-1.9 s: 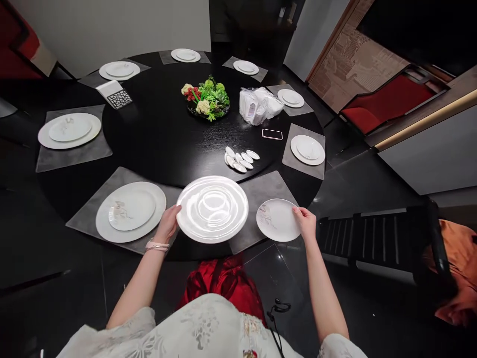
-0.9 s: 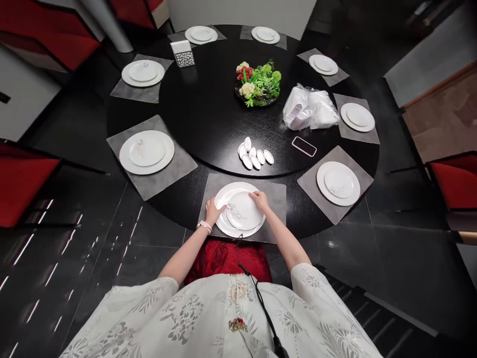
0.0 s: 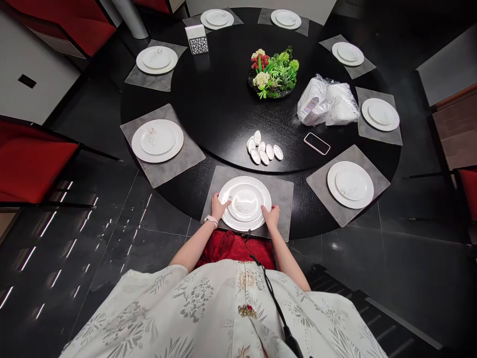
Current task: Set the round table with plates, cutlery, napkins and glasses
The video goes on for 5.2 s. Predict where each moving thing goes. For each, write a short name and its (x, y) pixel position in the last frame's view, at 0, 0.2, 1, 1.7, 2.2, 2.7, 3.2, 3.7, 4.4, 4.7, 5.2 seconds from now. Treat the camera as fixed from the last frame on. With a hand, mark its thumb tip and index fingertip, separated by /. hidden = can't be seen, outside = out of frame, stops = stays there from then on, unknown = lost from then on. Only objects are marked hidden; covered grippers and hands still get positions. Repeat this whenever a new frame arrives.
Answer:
stack of white chopstick rests: (258, 155) (258, 155) (258, 155) (249, 157) (249, 167) (224, 178) (225, 175) (220, 175) (222, 169) (226, 168) (226, 168)
left hand: (229, 202)/(220, 193) (231, 202)/(222, 193) (243, 165)/(236, 156) (250, 159)/(250, 153) (253, 157)/(256, 157) (224, 169)/(226, 169) (225, 165)/(227, 161) (218, 166)/(220, 163) (223, 162)/(223, 157) (227, 158)/(228, 156) (225, 159)/(227, 155)
right hand: (263, 206)/(270, 206) (265, 207)/(271, 209) (282, 176)/(283, 174) (272, 157)/(273, 156) (257, 156)/(259, 155) (252, 158)/(255, 153) (231, 160)/(235, 151) (246, 139)/(254, 134) (243, 153)/(251, 146) (227, 159)/(233, 154) (239, 159)/(235, 160)

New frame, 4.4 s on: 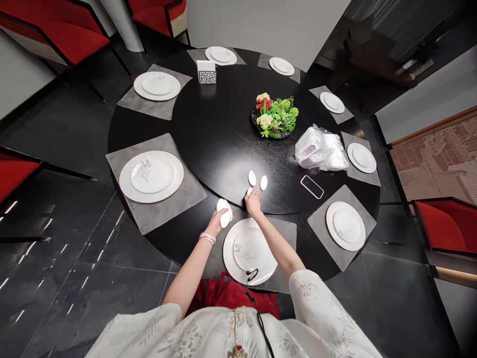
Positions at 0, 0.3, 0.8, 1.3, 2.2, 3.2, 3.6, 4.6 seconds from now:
stack of white chopstick rests: (224, 212) (229, 210) (229, 212) (210, 230) (219, 273) (183, 223) (195, 227) (165, 243)
white oval chopstick rest: (252, 178) (252, 178) (252, 178) (250, 179) (287, 251) (288, 243) (283, 238) hidden
left hand: (229, 210)/(227, 201) (233, 205)/(234, 200) (231, 208)/(232, 200) (213, 226)/(213, 216) (224, 273)/(222, 257) (188, 222)/(192, 212) (200, 226)/(204, 215) (165, 240)/(167, 227)
right hand: (248, 195)/(255, 188) (233, 207)/(238, 199) (245, 206)/(240, 205) (246, 183)/(252, 181) (290, 254)/(290, 248) (286, 241)/(291, 245) (285, 244)/(287, 239) (256, 177)/(259, 185)

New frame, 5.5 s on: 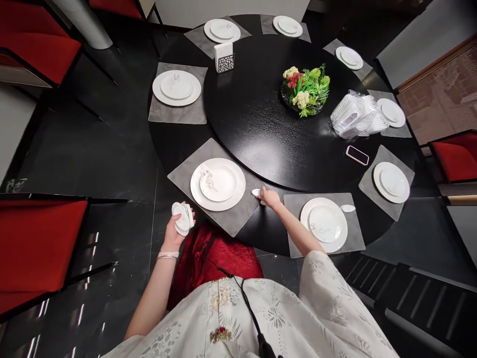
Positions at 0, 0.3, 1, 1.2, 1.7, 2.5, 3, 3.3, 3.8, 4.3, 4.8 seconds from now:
stack of white chopstick rests: (183, 218) (197, 216) (192, 217) (190, 221) (188, 219) (142, 173) (77, 127) (89, 92) (118, 67) (131, 22) outside
white oval chopstick rest: hidden hidden (237, 210) (238, 208) (259, 205) (205, 160) (204, 118) (202, 127) (197, 113) (201, 115) (201, 115)
white oval chopstick rest: hidden hidden hidden hidden hidden hidden hidden hidden hidden (144, 21) (185, 19)
left hand: (183, 214)/(185, 203) (197, 212)/(199, 202) (193, 214)/(195, 203) (190, 216)/(192, 205) (188, 217)/(189, 206) (141, 169)/(151, 162) (74, 122)/(83, 119) (88, 87)/(98, 87) (116, 60)/(130, 65) (132, 14)/(144, 24) outside
right hand: (257, 197)/(262, 191) (255, 200)/(261, 196) (237, 200)/(237, 204) (234, 197)/(232, 201) (255, 196)/(259, 189) (188, 140)/(182, 144) (192, 106)/(198, 107) (190, 114)/(196, 116) (171, 89)/(178, 94) (140, 12)/(143, 22) (185, 8)/(188, 17)

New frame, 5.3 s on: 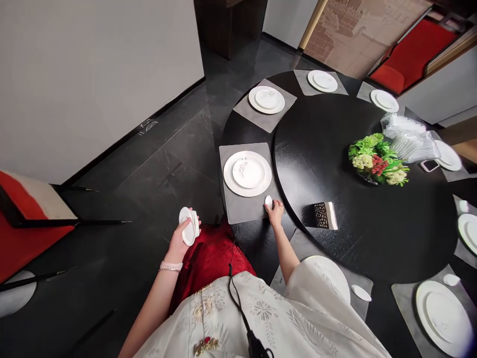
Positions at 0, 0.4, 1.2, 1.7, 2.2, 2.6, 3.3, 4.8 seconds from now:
stack of white chopstick rests: (189, 225) (211, 191) (216, 96) (227, 82) (233, 77) (248, 62) (280, 39) (321, 49)
white oval chopstick rest: (268, 202) (271, 203) (278, 208) stops
white oval chopstick rest: hidden hidden (224, 106) (258, 109) (270, 123) stops
white oval chopstick rest: hidden hidden hidden hidden hidden hidden (307, 61) (317, 83)
left hand: (191, 219)/(191, 209) (214, 186)/(217, 181) (220, 90)/(224, 96) (230, 79)/(233, 85) (237, 74)/(239, 81) (251, 59)/(254, 65) (284, 37)/(285, 45) (325, 48)/(322, 55)
right hand: (268, 203)/(272, 199) (271, 206)/(276, 205) (224, 95)/(223, 99) (266, 95)/(259, 101) (266, 115)/(271, 119) (260, 73)/(261, 78) (307, 62)/(305, 67) (318, 80)/(314, 82)

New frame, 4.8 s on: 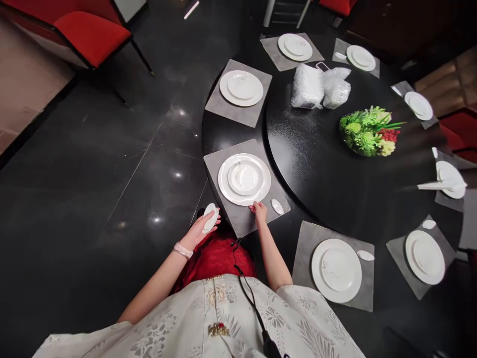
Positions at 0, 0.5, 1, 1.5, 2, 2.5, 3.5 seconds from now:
stack of white chopstick rests: (210, 218) (182, 183) (195, 130) (173, 85) (186, 69) (188, 41) (220, 53)
white oval chopstick rest: hidden hidden (199, 123) (246, 102) (253, 106) (248, 108) (252, 100)
left hand: (214, 212)/(218, 209) (186, 179)/(193, 177) (198, 124)/(206, 124) (177, 82)/(182, 86) (190, 65)/(195, 72) (192, 42)/(196, 48) (223, 51)/(227, 59)
right hand: (256, 201)/(255, 206) (277, 207)/(280, 205) (199, 131)/(201, 138) (249, 111)/(246, 110) (250, 109)/(252, 113) (246, 116)/(253, 115) (238, 92)/(235, 95)

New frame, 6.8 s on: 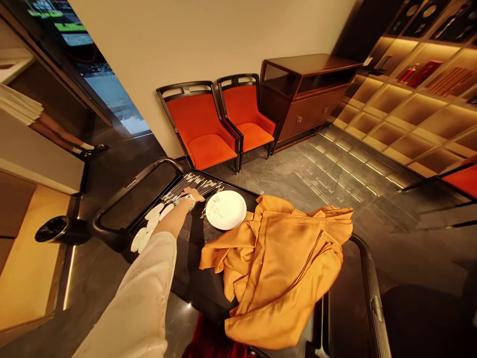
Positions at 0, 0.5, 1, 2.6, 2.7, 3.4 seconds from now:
bundle of black chopsticks: hidden hidden (306, 291) outside outside outside
left hand: (203, 201)/(196, 194) (199, 201)/(195, 200) (342, 357)/(335, 333) outside outside outside

